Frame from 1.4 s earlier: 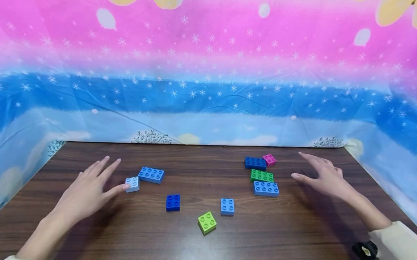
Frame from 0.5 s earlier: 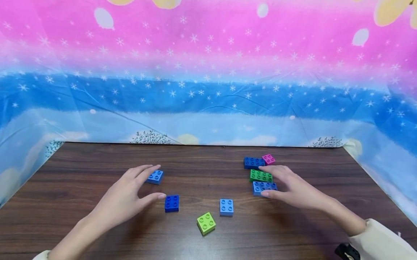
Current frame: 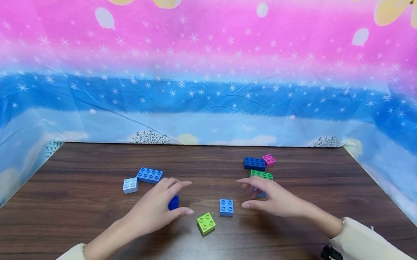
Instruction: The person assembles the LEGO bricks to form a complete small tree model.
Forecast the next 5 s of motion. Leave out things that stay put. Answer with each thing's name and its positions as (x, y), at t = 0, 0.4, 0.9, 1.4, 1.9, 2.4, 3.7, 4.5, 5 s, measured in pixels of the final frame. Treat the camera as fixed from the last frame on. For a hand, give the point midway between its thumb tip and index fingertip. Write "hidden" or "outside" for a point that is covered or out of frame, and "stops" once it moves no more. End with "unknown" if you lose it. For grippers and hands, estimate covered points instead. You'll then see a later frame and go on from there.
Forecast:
lime green square brick: (206, 224) (206, 224) (207, 222) (207, 218) (208, 215) (209, 210) (223, 202) stops
left hand: (189, 193) (203, 208) (204, 220) (201, 217) (202, 213) (204, 207) (217, 200) stops
right hand: (235, 189) (228, 199) (224, 204) (221, 204) (221, 205) (222, 204) (222, 206) (221, 202) (221, 199)

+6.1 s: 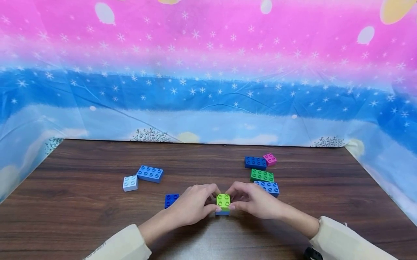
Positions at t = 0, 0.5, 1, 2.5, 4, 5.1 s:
left hand: (217, 199) (217, 199) (217, 200) (183, 190) (169, 198) (173, 195)

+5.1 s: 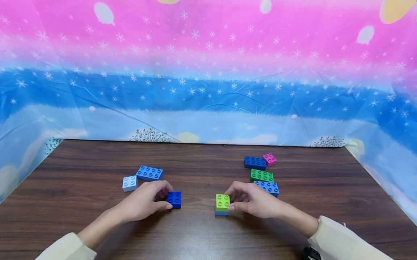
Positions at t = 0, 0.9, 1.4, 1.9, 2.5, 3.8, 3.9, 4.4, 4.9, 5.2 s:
lime green square brick: hidden (222, 202) (223, 206) (223, 208) stops
dark blue square brick: (174, 199) (205, 194) (218, 195) (221, 197) (224, 198) stops
left hand: (172, 195) (200, 192) (213, 192) (215, 194) (218, 194) stops

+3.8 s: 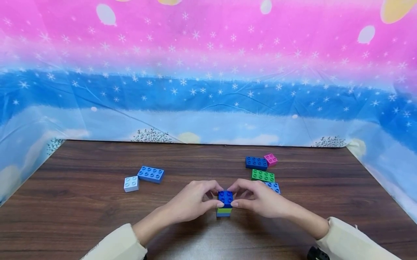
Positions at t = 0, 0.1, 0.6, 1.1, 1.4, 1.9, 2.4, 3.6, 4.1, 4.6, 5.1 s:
right hand: (225, 195) (225, 195) (225, 195) (225, 195) (225, 195) (225, 196) (224, 196) (225, 195) (234, 189) (254, 183) (255, 184)

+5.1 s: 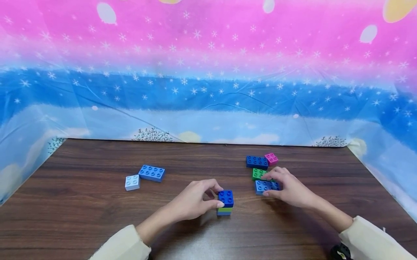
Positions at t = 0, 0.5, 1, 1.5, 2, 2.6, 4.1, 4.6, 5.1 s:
light blue rectangular brick: (267, 187) (264, 183) (264, 183) (259, 184) (247, 183) (236, 197) stops
right hand: (256, 183) (255, 184) (255, 184) (251, 184) (242, 185) (233, 189) (227, 192) stops

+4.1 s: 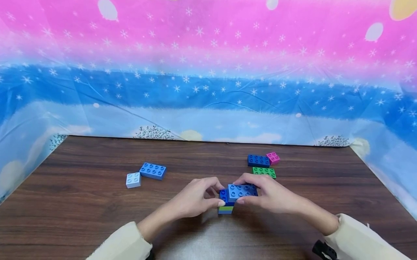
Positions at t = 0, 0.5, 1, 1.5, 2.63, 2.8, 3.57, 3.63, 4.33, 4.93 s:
left hand: (220, 194) (220, 194) (220, 194) (220, 195) (186, 172) (177, 168) (159, 167) (159, 167) (159, 168) (162, 171)

